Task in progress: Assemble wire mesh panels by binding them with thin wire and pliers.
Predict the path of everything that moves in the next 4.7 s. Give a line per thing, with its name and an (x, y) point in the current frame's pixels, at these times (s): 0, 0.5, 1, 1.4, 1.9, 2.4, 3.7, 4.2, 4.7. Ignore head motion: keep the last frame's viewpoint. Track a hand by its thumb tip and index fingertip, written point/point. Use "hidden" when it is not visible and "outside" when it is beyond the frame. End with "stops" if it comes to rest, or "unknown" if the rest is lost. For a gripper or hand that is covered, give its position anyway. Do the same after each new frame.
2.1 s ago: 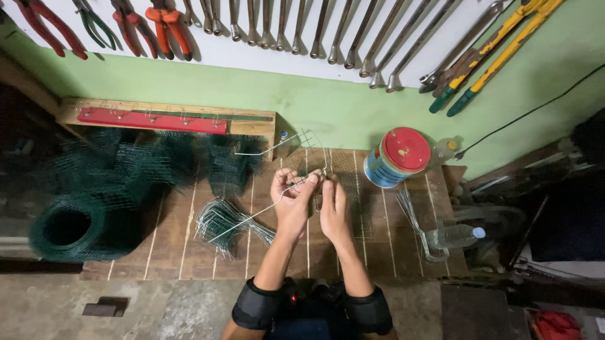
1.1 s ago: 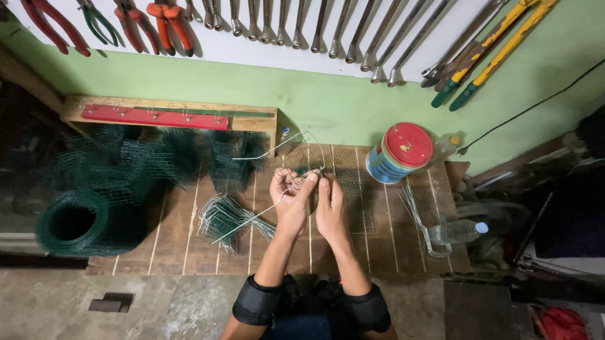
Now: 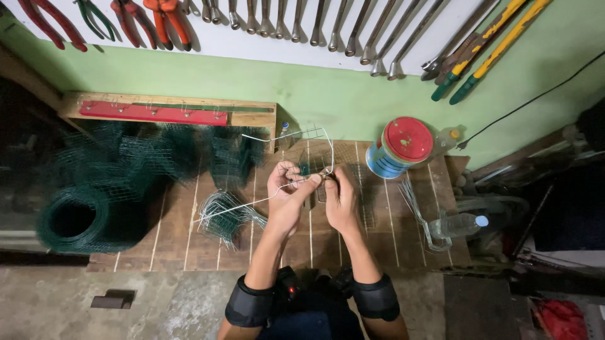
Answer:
small green mesh panel on bent wire frame: (307, 154) (314, 159) (317, 166) (308, 159) (312, 165) (313, 168) (310, 158) (313, 160) (313, 164)
red-handled pliers: (333, 181) (342, 176) (357, 167) (334, 199) (333, 203) (331, 203) (335, 185) (339, 184) (349, 175)
left hand: (316, 181)/(298, 169) (315, 182)/(302, 172) (319, 187)/(308, 179) (319, 180)/(302, 180) (321, 180)/(306, 185) (319, 177)/(305, 185) (310, 181)/(301, 172) (313, 186)/(302, 175) (314, 191)/(302, 183)
right hand: (328, 179)/(325, 175) (326, 182)/(332, 169) (331, 188)/(342, 168) (337, 183)/(328, 180) (337, 183)/(327, 194) (335, 181)/(324, 194) (325, 183)/(330, 180) (332, 186)/(334, 177) (330, 193)/(337, 174)

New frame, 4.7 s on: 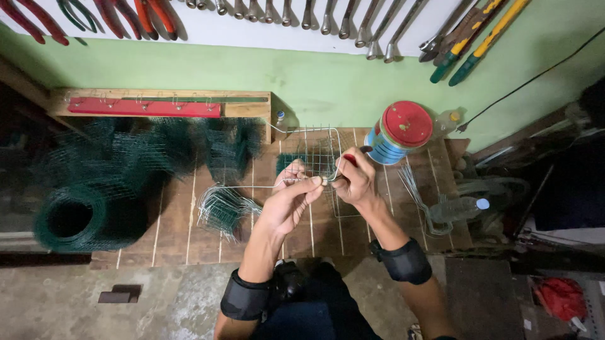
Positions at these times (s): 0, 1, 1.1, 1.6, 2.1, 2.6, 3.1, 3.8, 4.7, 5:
small green mesh panel on bent wire frame: (312, 153) (379, 140) (388, 138) (406, 134) (405, 140) (401, 134) (381, 132) (349, 132) (329, 137) (327, 139)
red-handled pliers: (349, 162) (416, 167) (428, 167) (450, 155) (449, 160) (439, 169) (414, 170) (382, 172) (366, 173) (366, 173)
left hand: (314, 180)/(301, 172) (387, 166)/(375, 153) (396, 164)/(384, 152) (411, 161)/(403, 149) (406, 159)/(380, 138) (397, 152)/(383, 133) (377, 148)/(362, 129) (359, 158)/(350, 136) (336, 161)/(336, 157) (333, 163)/(332, 155)
right hand: (330, 182)/(337, 162) (407, 163)/(399, 160) (413, 162)/(408, 160) (434, 151)/(429, 150) (433, 149)/(432, 145) (416, 165)/(425, 153) (398, 160)/(402, 152) (369, 159)/(372, 153) (343, 165)/(353, 154) (339, 167)/(355, 149)

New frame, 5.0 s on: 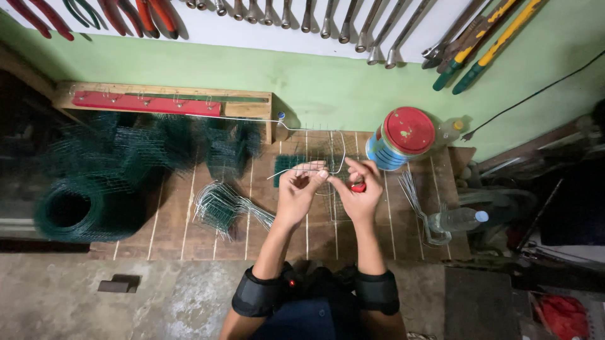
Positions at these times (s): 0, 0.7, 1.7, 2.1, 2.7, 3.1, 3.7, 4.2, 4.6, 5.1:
small green mesh panel on bent wire frame: (320, 149) (323, 151) (298, 146) (296, 144) (298, 145) (295, 149) (302, 146) (304, 149) (305, 150) (295, 146)
red-handled pliers: (357, 185) (352, 180) (314, 188) (313, 186) (314, 187) (312, 196) (332, 168) (340, 163) (340, 162) (322, 171)
left hand: (324, 174)/(325, 166) (324, 181)/(325, 173) (307, 167)/(306, 155) (307, 166)/(307, 158) (308, 167)/(308, 161) (304, 164)/(303, 161) (305, 168)/(306, 164) (308, 170)/(312, 171) (308, 169)/(311, 169) (305, 168)/(305, 165)
right hand: (331, 177)/(347, 160) (333, 179)/(337, 182) (317, 175)/(308, 167) (317, 174)/(303, 168) (319, 173)/(303, 172) (321, 171)/(310, 193) (317, 173)/(327, 156) (316, 175)/(328, 153) (317, 174)/(330, 154) (315, 166)/(315, 156)

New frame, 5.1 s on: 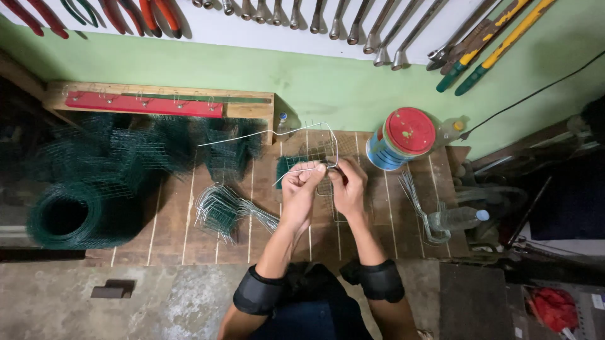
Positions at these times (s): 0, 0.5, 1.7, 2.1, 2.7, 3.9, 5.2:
small green mesh panel on bent wire frame: (309, 146) (310, 153) (315, 147) (343, 147) (376, 148) (339, 143) (296, 136)
red-handled pliers: (337, 172) (338, 179) (344, 180) (379, 174) (411, 170) (379, 173) (342, 174)
left hand: (320, 169)/(319, 166) (323, 171)/(319, 167) (325, 167)/(321, 165) (352, 169)/(347, 165) (366, 157)/(358, 144) (357, 161)/(352, 157) (315, 161)/(300, 145)
right hand: (330, 167)/(330, 157) (331, 173)/(328, 169) (343, 178)/(336, 172) (372, 169)/(369, 167) (394, 164)/(397, 169) (370, 162)/(371, 166) (324, 166)/(325, 156)

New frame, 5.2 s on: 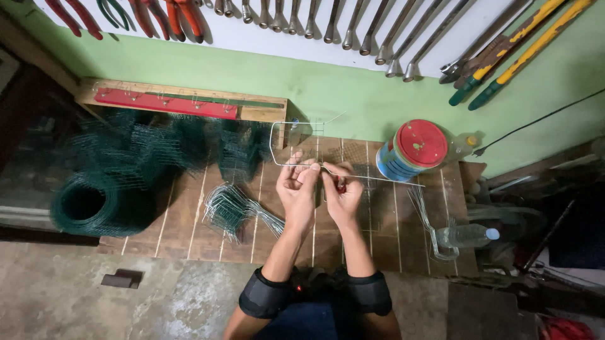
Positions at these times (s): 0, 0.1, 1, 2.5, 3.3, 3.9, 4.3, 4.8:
small green mesh panel on bent wire frame: (298, 144) (300, 144) (311, 147) (306, 166) (313, 152) (301, 156) (306, 155) (309, 154)
red-handled pliers: (340, 183) (342, 186) (343, 183) (328, 198) (360, 167) (341, 179) (346, 177) (346, 179)
left hand: (314, 168)/(302, 152) (316, 170)/(303, 153) (326, 169)/(316, 156) (321, 169)/(316, 172) (321, 174)/(321, 165) (321, 171)/(316, 167) (321, 175)/(317, 167) (322, 176)/(321, 166)
right hand: (324, 174)/(325, 165) (324, 174)/(327, 166) (338, 167)/(338, 163) (334, 175)/(321, 191) (335, 177)/(345, 162) (333, 176)/(336, 173) (330, 178)/(340, 166) (334, 180)/(343, 168)

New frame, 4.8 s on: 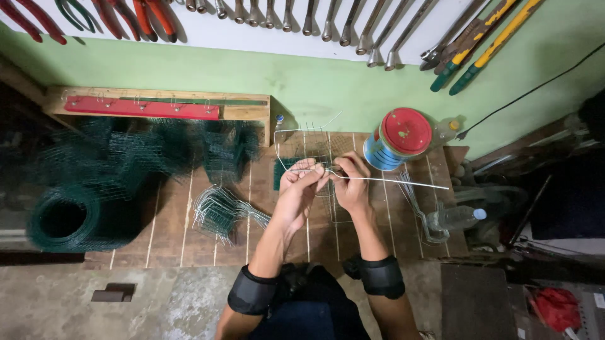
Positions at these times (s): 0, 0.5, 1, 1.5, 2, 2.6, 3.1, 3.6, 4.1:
small green mesh panel on bent wire frame: (302, 149) (299, 156) (292, 150) (304, 146) (313, 158) (314, 151) (343, 130) (388, 119) (419, 122)
red-handled pliers: (340, 171) (330, 177) (323, 178) (353, 160) (358, 164) (353, 175) (369, 176) (415, 160) (444, 164)
left hand: (316, 170)/(315, 161) (315, 170)/(308, 166) (309, 167)/(296, 150) (312, 170)/(304, 151) (318, 178)/(320, 162) (328, 175)/(325, 158) (357, 157)/(346, 141) (389, 137)/(364, 110) (419, 154)/(424, 130)
right hand: (329, 173)/(336, 161) (325, 173)/(319, 173) (320, 176)/(313, 173) (329, 178)/(328, 157) (336, 186)/(339, 165) (337, 176)/(349, 171) (374, 161)/(365, 157) (423, 142)/(413, 150) (451, 144)/(437, 155)

